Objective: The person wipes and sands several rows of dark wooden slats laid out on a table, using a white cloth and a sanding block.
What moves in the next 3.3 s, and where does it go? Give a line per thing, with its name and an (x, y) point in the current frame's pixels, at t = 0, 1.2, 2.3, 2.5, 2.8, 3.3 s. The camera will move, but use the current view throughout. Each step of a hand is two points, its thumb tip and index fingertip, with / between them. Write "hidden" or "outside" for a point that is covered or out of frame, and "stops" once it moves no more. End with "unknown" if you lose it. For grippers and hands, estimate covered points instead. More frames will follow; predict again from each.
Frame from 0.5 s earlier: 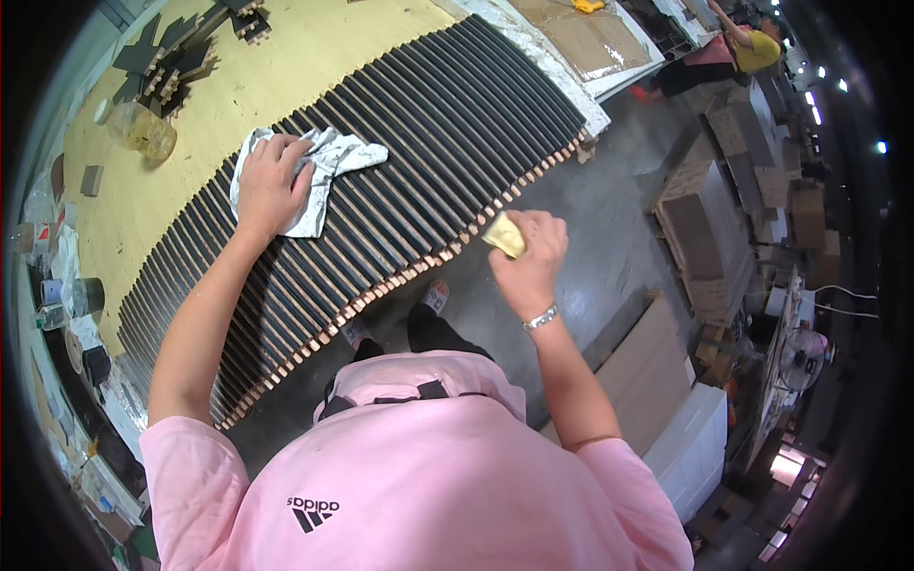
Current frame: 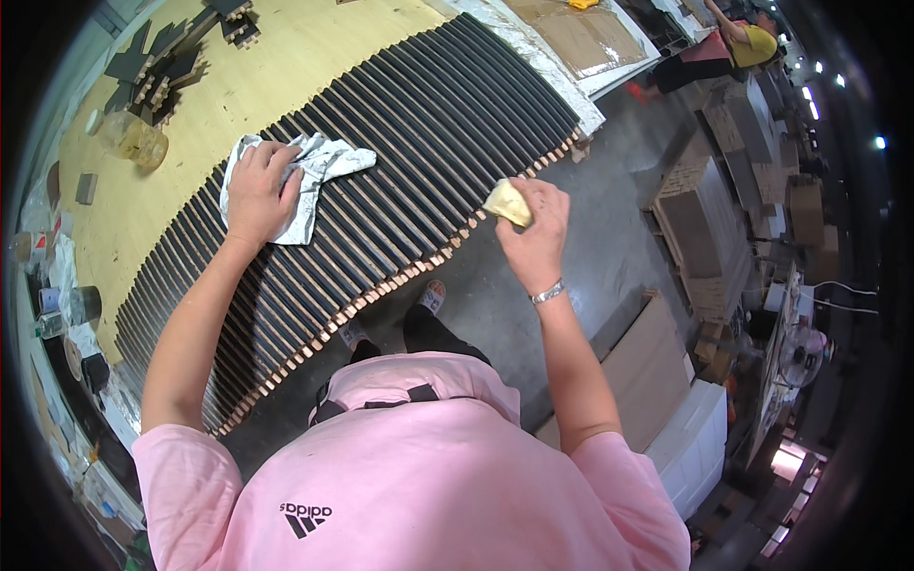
pale yellow sanding block: (507, 203) (492, 157) (555, 158) (575, 165) (585, 153) (583, 122)
right hand: (511, 219)/(515, 190) (485, 168)/(486, 138) (555, 172)/(565, 146) (569, 172)/(579, 148) (577, 160)/(585, 140) (582, 133)/(589, 115)

